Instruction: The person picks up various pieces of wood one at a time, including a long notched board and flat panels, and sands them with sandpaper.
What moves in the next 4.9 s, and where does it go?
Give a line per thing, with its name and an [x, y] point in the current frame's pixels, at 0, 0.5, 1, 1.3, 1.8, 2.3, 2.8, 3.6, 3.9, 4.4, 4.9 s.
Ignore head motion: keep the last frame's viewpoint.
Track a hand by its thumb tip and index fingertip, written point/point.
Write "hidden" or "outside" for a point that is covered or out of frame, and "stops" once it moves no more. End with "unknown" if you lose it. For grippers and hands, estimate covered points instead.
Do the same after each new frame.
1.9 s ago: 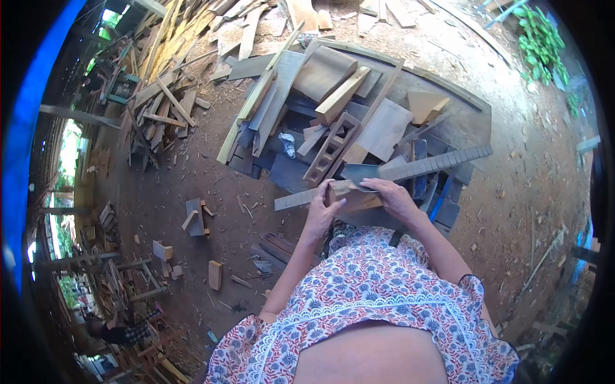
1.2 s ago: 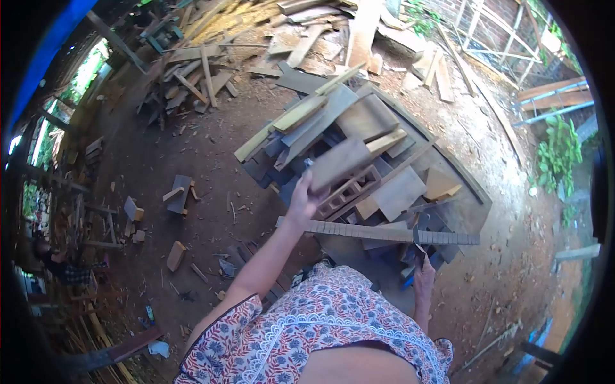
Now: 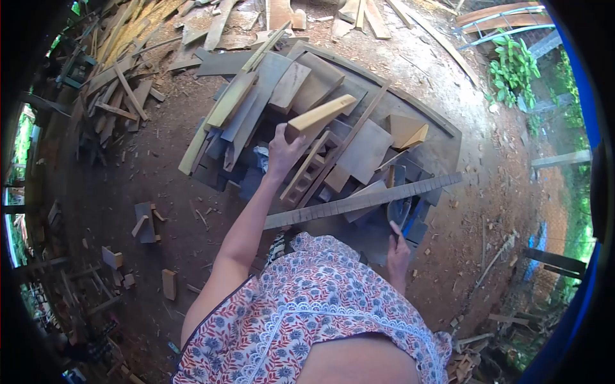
dark sandpaper sheet: [396, 213] [320, 202] [376, 184] [357, 187] [384, 185] [361, 197] [349, 198] [422, 204] [415, 225] [399, 224] [421, 239]
long yellowish wood wedge: [320, 117] [342, 202] [331, 209] [318, 208] [327, 209] [319, 205] [333, 218] [277, 106] [276, 78] stops
thin curved wood piece: [392, 160] [392, 160] [392, 160] [392, 160] [392, 160] [392, 160] [392, 160] [392, 160] [392, 160] [392, 160] [410, 153]
left hand: [302, 137]/[290, 127] [309, 228]/[301, 202] [299, 217]/[287, 197] [300, 203]/[289, 192] [288, 203]/[282, 190] [294, 210]/[287, 188] [308, 234]/[306, 191] [246, 127]/[258, 127] [241, 99]/[257, 97] [342, 155]/[338, 156] [388, 161]/[383, 159]
right hand: [392, 237]/[393, 223] [332, 232]/[322, 215] [379, 202]/[376, 188] [355, 214]/[351, 195] [384, 204]/[381, 188] [361, 221]/[356, 205] [358, 224]/[351, 210] [415, 223]/[418, 215] [408, 243]/[410, 239] [397, 243]/[399, 235] [414, 255]/[415, 249]

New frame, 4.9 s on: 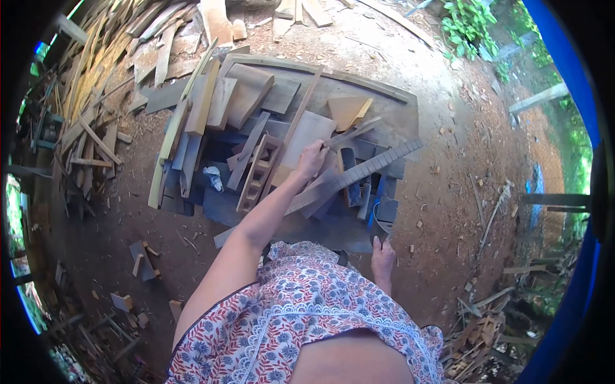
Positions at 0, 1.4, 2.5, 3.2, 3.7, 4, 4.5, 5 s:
dark sandpaper sheet: [381, 219] [303, 169] [329, 200] [329, 190] [344, 183] [305, 228] [286, 242] [291, 235]
thin curved wood piece: [351, 133] [266, 204] [297, 242] [303, 235] [308, 232] [306, 239] [311, 234] [304, 236]
left hand: [327, 147]/[322, 147] [233, 205]/[239, 200] [268, 245]/[266, 241] [270, 249]/[267, 248] [273, 258]/[266, 251] [279, 262]/[265, 249] [279, 265]/[260, 252] [266, 265]/[261, 254]
right hand: [376, 238]/[379, 231] [316, 195]/[309, 178] [340, 218]/[332, 208] [340, 210]/[331, 199] [353, 200]/[341, 190] [330, 239]/[309, 240] [309, 259]/[291, 257] [321, 238]/[300, 238]

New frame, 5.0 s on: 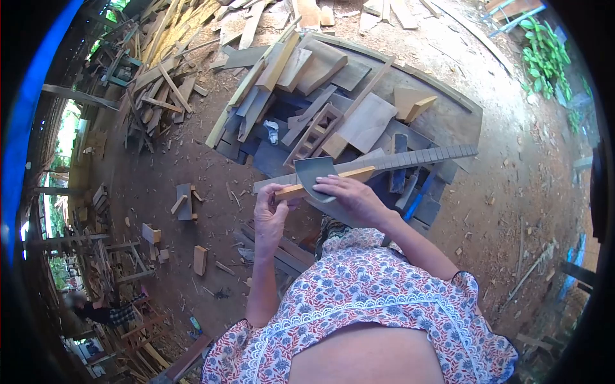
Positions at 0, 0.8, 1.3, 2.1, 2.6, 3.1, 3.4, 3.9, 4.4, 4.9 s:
dark sandpaper sheet: [316, 178] [390, 177] [409, 190] [443, 192] [414, 153] [392, 133] [376, 132] [398, 124] [388, 151] [354, 164]
thin curved wood piece: [327, 181] [294, 72] [292, 67] stops
V-shaped joined wood panels: [414, 104] [414, 104] [414, 104] [409, 87] [360, 140] [358, 158] [355, 164] [363, 159] [356, 166] [351, 189]
left hand: [284, 199]/[282, 186] [267, 100]/[274, 95] [372, 95]/[371, 98] [384, 67]/[390, 71] [318, 134]/[326, 133] [324, 162]/[331, 156] [329, 164]/[337, 157] [329, 162]/[337, 156] [347, 185]/[350, 168] [336, 195]/[339, 180]
right hand: [344, 192]/[323, 182] [398, 200]/[395, 185] [410, 211]/[411, 198] [438, 215]/[443, 201] [411, 179]/[410, 160] [396, 156]/[385, 138] [378, 155]/[368, 139] [398, 144]/[390, 128] [393, 174]/[386, 157] [369, 184]/[352, 172]

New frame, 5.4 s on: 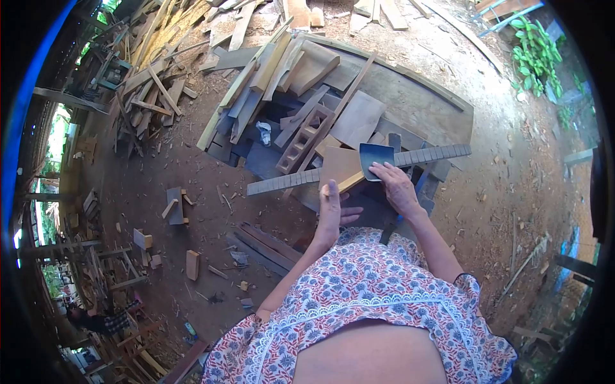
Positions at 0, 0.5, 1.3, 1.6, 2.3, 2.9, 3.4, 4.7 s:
dark sandpaper sheet: [377, 160] [341, 186] [350, 155] [401, 183] [397, 188] [422, 205] [421, 209] [415, 212]
V-shaped joined wood panels: [343, 173] [352, 169] [343, 181] [344, 168] [318, 130] [324, 46] [323, 56] [319, 52]
small flat wood panel: [342, 75] [342, 75] [342, 75] [342, 75] [342, 75] [342, 75] [342, 75] [344, 59]
left hand: [334, 181]/[335, 184] [342, 196]/[333, 181] [332, 195]/[325, 176] [317, 196]/[313, 176] [284, 157]/[292, 146] [313, 35]/[316, 36] [316, 51]/[315, 42] [347, 76]/[344, 68]
right hand: [385, 180]/[374, 167] [361, 204]/[347, 189] [361, 179]/[347, 168] [411, 199]/[398, 190] [404, 208]/[397, 196] [421, 222]/[422, 209] [418, 223]/[421, 214] [413, 226]/[415, 217]

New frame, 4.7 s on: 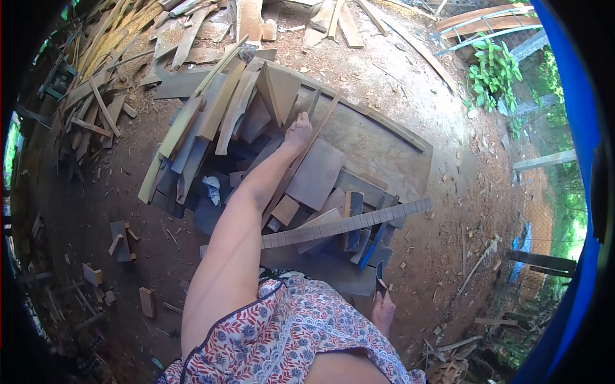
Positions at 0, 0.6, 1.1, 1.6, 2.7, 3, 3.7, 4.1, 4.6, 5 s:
dark sandpaper sheet: [381, 278] [324, 253] [314, 250] [347, 229] [322, 265] [329, 263] [353, 250] [314, 257] [314, 262] [325, 250]
small flat wood panel: [307, 104] [317, 224] [307, 272] [323, 261] [289, 268] [288, 272] [291, 276] [310, 239] [317, 243] [311, 247]
left hand: [307, 124]/[304, 113] [290, 237]/[297, 228] [290, 272]/[297, 262] [312, 283]/[310, 269] [289, 267]/[270, 269] [286, 278]/[266, 277] [284, 286]/[285, 274] [279, 255]/[293, 248] [285, 240]/[306, 241] [291, 246]/[305, 243]
right hand: [379, 293]/[380, 283] [329, 274]/[314, 264] [321, 269]/[310, 262] [350, 247]/[338, 235] [327, 278]/[319, 271] [333, 278]/[325, 271] [354, 268]/[347, 257] [317, 279]/[305, 268] [325, 280]/[309, 273] [338, 265]/[324, 258]

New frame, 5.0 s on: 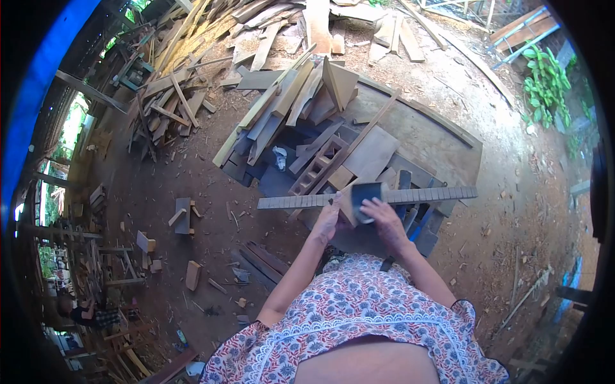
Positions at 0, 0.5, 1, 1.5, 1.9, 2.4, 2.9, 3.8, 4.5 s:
dark sandpaper sheet: [366, 202] [392, 170] [402, 190] [381, 218] [396, 209] [409, 221] [409, 232] [416, 247] [390, 268]
small flat wood panel: [356, 202] [352, 195] [360, 204] [301, 164] [292, 139] stops
long notched board: [373, 197] [373, 197] [373, 197] [373, 197] [373, 197] [373, 197] [362, 202] [262, 108] [263, 106]
left hand: [336, 192]/[351, 199] [345, 208]/[345, 205] [350, 229]/[350, 208] [295, 173]/[295, 172] [281, 135]/[284, 137] [297, 184]/[281, 173] [329, 214]/[329, 195] [258, 138]/[243, 137] [265, 115]/[251, 104]
right hand: [378, 220]/[364, 208] [390, 191]/[383, 175] [402, 196]/[397, 193] [389, 216]/[384, 211] [407, 210]/[403, 203] [416, 219]/[413, 213] [416, 231]/[411, 226] [424, 249]/[421, 241] [394, 273]/[398, 269]

